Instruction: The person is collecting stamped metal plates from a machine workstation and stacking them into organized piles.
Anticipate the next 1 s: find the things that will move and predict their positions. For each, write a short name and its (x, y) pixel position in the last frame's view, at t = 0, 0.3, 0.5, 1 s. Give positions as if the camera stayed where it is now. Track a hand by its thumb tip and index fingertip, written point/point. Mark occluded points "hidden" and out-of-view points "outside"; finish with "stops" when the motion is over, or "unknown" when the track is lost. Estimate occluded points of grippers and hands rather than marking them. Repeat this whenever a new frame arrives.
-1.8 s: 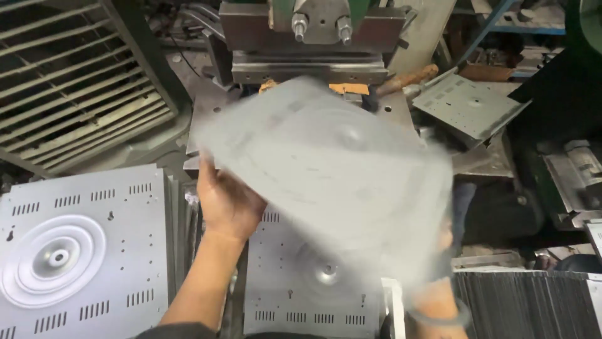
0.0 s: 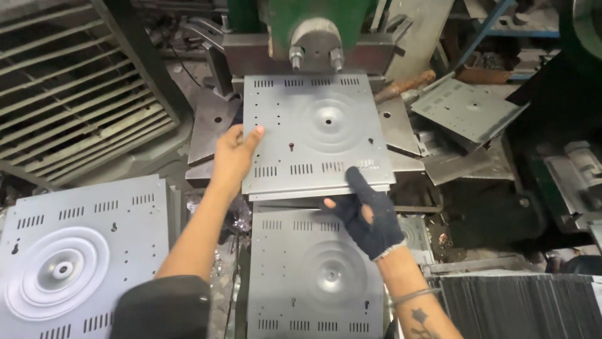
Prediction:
square gray stamped metal plate: (315, 135) (328, 228) (328, 283) (324, 253)
left hand: (266, 133)/(262, 137) (248, 213)/(230, 194) (263, 240)/(243, 223) (283, 223)/(255, 212)
right hand: (344, 200)/(353, 178) (368, 279)/(337, 306) (376, 304)/(365, 300) (355, 224)/(363, 228)

